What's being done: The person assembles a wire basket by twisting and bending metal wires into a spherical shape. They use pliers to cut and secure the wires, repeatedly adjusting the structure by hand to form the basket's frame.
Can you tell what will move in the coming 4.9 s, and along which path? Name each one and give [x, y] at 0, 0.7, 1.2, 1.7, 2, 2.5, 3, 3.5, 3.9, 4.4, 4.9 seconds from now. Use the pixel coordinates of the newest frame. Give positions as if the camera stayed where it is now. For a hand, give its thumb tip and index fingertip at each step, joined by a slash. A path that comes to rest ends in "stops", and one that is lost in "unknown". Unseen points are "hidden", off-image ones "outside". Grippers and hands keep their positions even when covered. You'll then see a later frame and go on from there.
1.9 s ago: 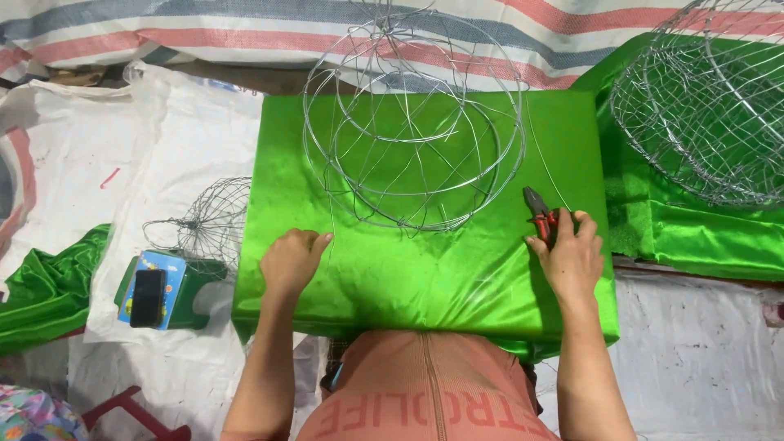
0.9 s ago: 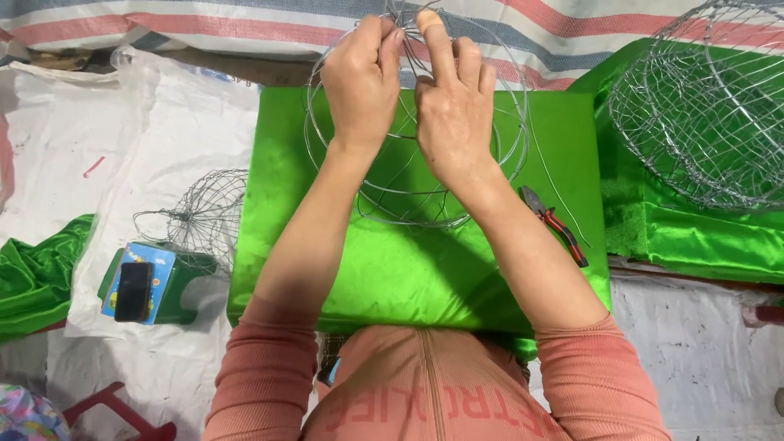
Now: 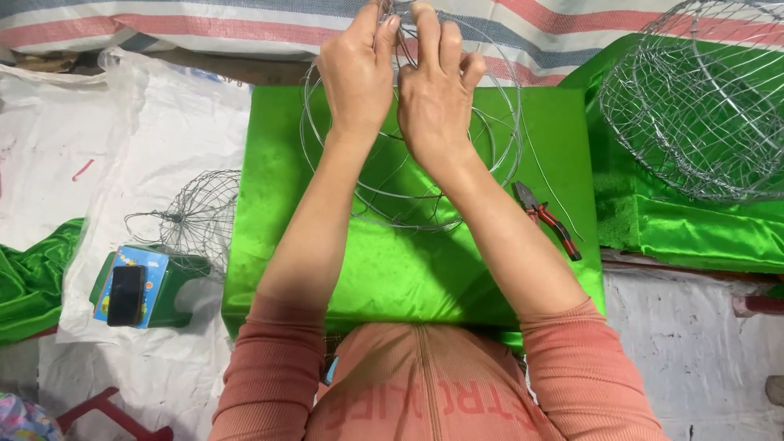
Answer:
unfinished round wire basket frame: [412, 118] [411, 123] [416, 125] [417, 123] [413, 124] [414, 127] [413, 129] [426, 128] [415, 124] [410, 127] [405, 129]
left hand: [392, 16]/[390, 13] [394, 20]/[383, 31] [402, 22]/[380, 49] [370, 44]/[366, 22] [375, 132]/[372, 114] [395, 167]/[406, 162] [399, 174]/[406, 162] [427, 189]/[421, 176] [440, 225]/[440, 221] [414, 194]/[411, 166] [463, 246]/[457, 233]
right hand: [413, 70]/[411, 40] [404, 99]/[403, 65] [422, 126]/[401, 132] [425, 109]/[425, 112] [439, 166]/[452, 170] [443, 177]/[429, 159] [444, 199]/[437, 206] [429, 156]/[430, 146] [415, 143]/[420, 142] [419, 140]/[411, 137] [394, 177]/[395, 138]

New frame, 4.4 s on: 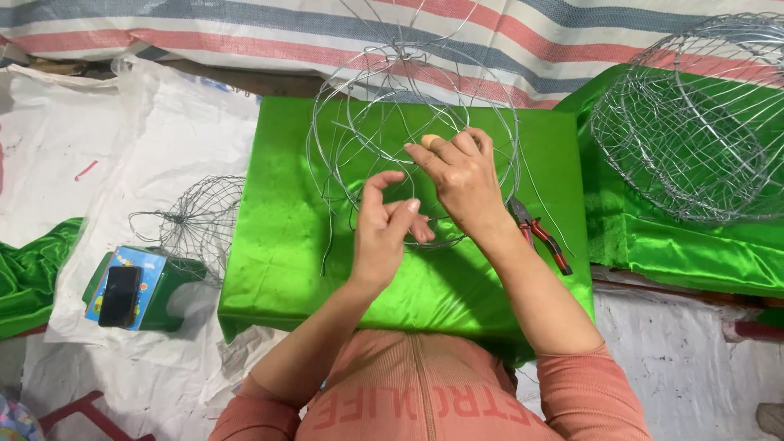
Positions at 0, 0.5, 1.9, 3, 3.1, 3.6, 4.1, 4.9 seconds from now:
unfinished round wire basket frame: [414, 142] [408, 145] [427, 152] [430, 155] stops
left hand: [415, 205]/[414, 178] [460, 255]/[455, 242] [443, 240]/[447, 213] [436, 236]/[427, 237] [438, 228]/[427, 237] [454, 231]/[449, 236] [450, 224]/[441, 223] [476, 236]/[463, 229]
right hand: [422, 155]/[414, 151] [397, 188]/[399, 151] [447, 240]/[449, 232] [429, 233]/[431, 235] [435, 221]/[439, 228] [439, 210]/[443, 219] [441, 236]/[432, 225] [469, 236]/[452, 226]

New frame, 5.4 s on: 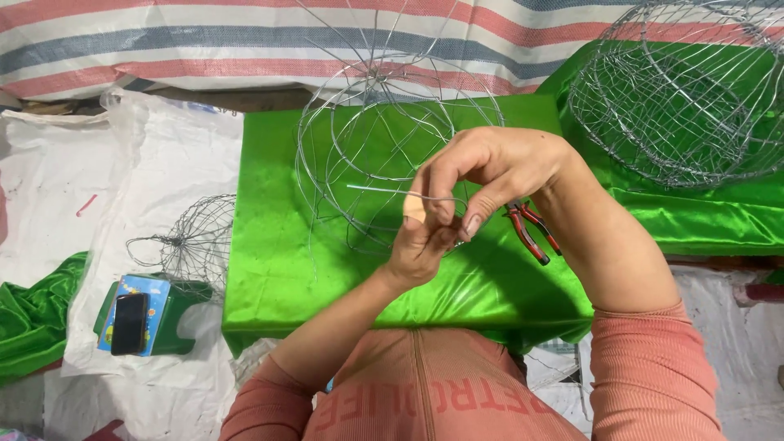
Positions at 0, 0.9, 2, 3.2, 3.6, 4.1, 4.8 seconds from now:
unfinished round wire basket frame: [402, 149] [399, 164] [395, 156] [411, 156] [416, 155] stops
left hand: [451, 230]/[452, 234] [445, 237]/[458, 254] [426, 220]/[446, 217] [413, 174]/[417, 174] [415, 181]/[417, 173] [431, 186]/[425, 164] [433, 182]/[428, 178]
right hand: [455, 234]/[440, 221] [477, 205]/[467, 194] [422, 123]/[399, 117] [441, 169]/[448, 160] [428, 177]/[447, 172] [480, 193]/[479, 184] [444, 170]/[446, 167]

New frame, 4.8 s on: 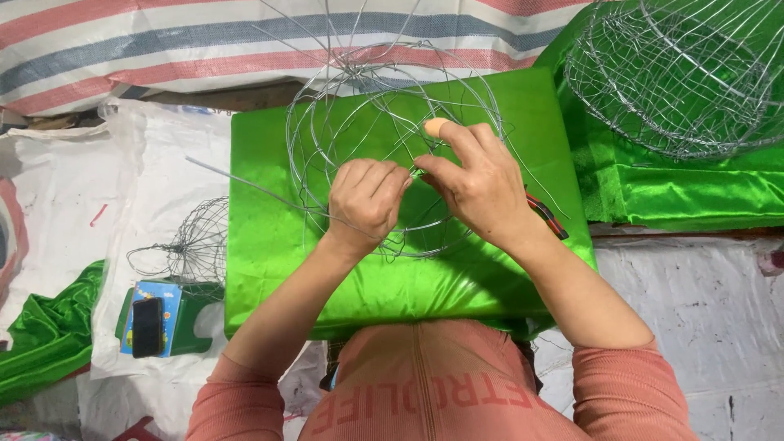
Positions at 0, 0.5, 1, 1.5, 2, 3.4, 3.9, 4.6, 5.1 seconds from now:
red-handled pliers: [546, 217] [533, 207] [523, 201] [516, 196] [565, 215] [437, 156] [436, 158] [524, 111] [482, 90]
left hand: [410, 178]/[406, 173] [401, 170]/[399, 176] [397, 176]/[401, 185] [395, 176]/[400, 183] [401, 175]/[405, 186] [394, 168]/[390, 190] [392, 172]/[391, 191] [392, 177]/[409, 164] [400, 173]/[407, 164]
right hand: [421, 164]/[424, 161] [411, 166]/[423, 165] [454, 170]/[454, 151] [517, 219]/[526, 211] [588, 239]/[567, 234] [483, 156]/[493, 153] [477, 152]/[458, 115] [544, 129]/[561, 129] [510, 113]/[501, 85]

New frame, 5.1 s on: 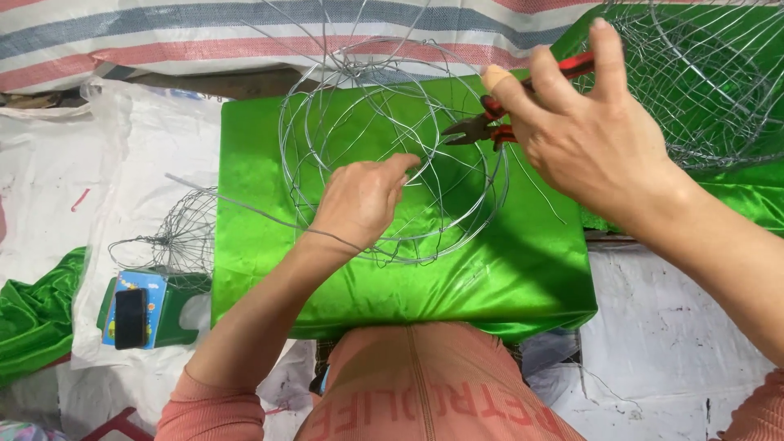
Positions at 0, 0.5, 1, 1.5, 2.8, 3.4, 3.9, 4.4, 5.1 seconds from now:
red-handled pliers: [508, 113] [543, 231] [526, 254] [526, 254] [526, 254] [526, 254] [526, 254] [526, 238] [526, 228]
left hand: [403, 178]/[410, 169] [348, 190]/[357, 184] [360, 196]/[360, 187] [371, 178]/[379, 161] [416, 176]/[398, 182] [416, 174]/[400, 180] [412, 174]/[400, 175] [407, 175]/[394, 177] [398, 179]/[398, 172]
right hand: [522, 123]/[514, 93] [548, 261]/[560, 247] [512, 226]/[520, 215] [421, 175]/[428, 172] [411, 155]/[436, 164] [428, 172]/[432, 164] [435, 160]/[429, 148] [403, 168]/[424, 169] [535, 235]/[554, 229]

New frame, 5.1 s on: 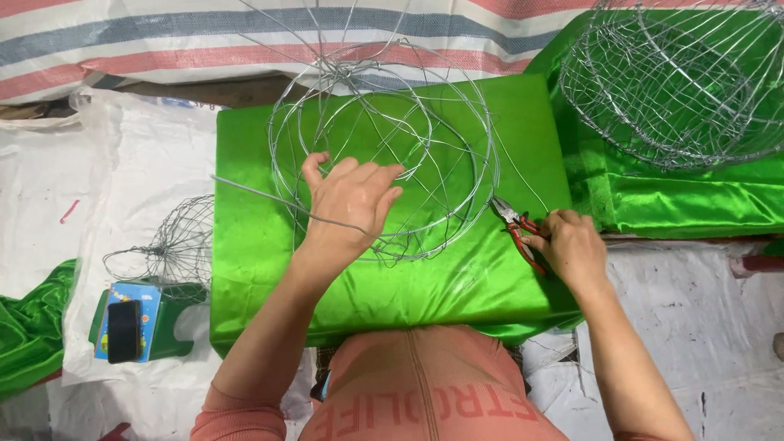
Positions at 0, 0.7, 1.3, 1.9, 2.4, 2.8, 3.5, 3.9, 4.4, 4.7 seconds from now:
red-handled pliers: [522, 230] [575, 240] [425, 170] [396, 167] [337, 194] [315, 212] [483, 180] [521, 235] [458, 248] [458, 248]
unfinished round wire basket frame: [385, 147] [383, 150] [370, 151] [370, 149] [373, 149] [369, 153] [371, 149] [372, 149] [371, 154] [376, 154]
left hand: [397, 185]/[397, 177] [414, 190]/[403, 175] [409, 176]/[395, 180] [407, 175]/[394, 182] [403, 173]/[394, 182] [398, 166]/[392, 177] [389, 177]/[387, 166] [366, 227]/[371, 217] [348, 230]/[350, 213] [345, 242]/[342, 230]
right hand: [531, 237]/[549, 231] [586, 253]/[567, 246] [499, 159]/[468, 133] [491, 162]/[462, 124] [458, 184]/[458, 148] [443, 186]/[457, 157] [549, 186]/[557, 186] [533, 270]/[541, 248] [487, 250]/[481, 235] [433, 256]/[430, 248]

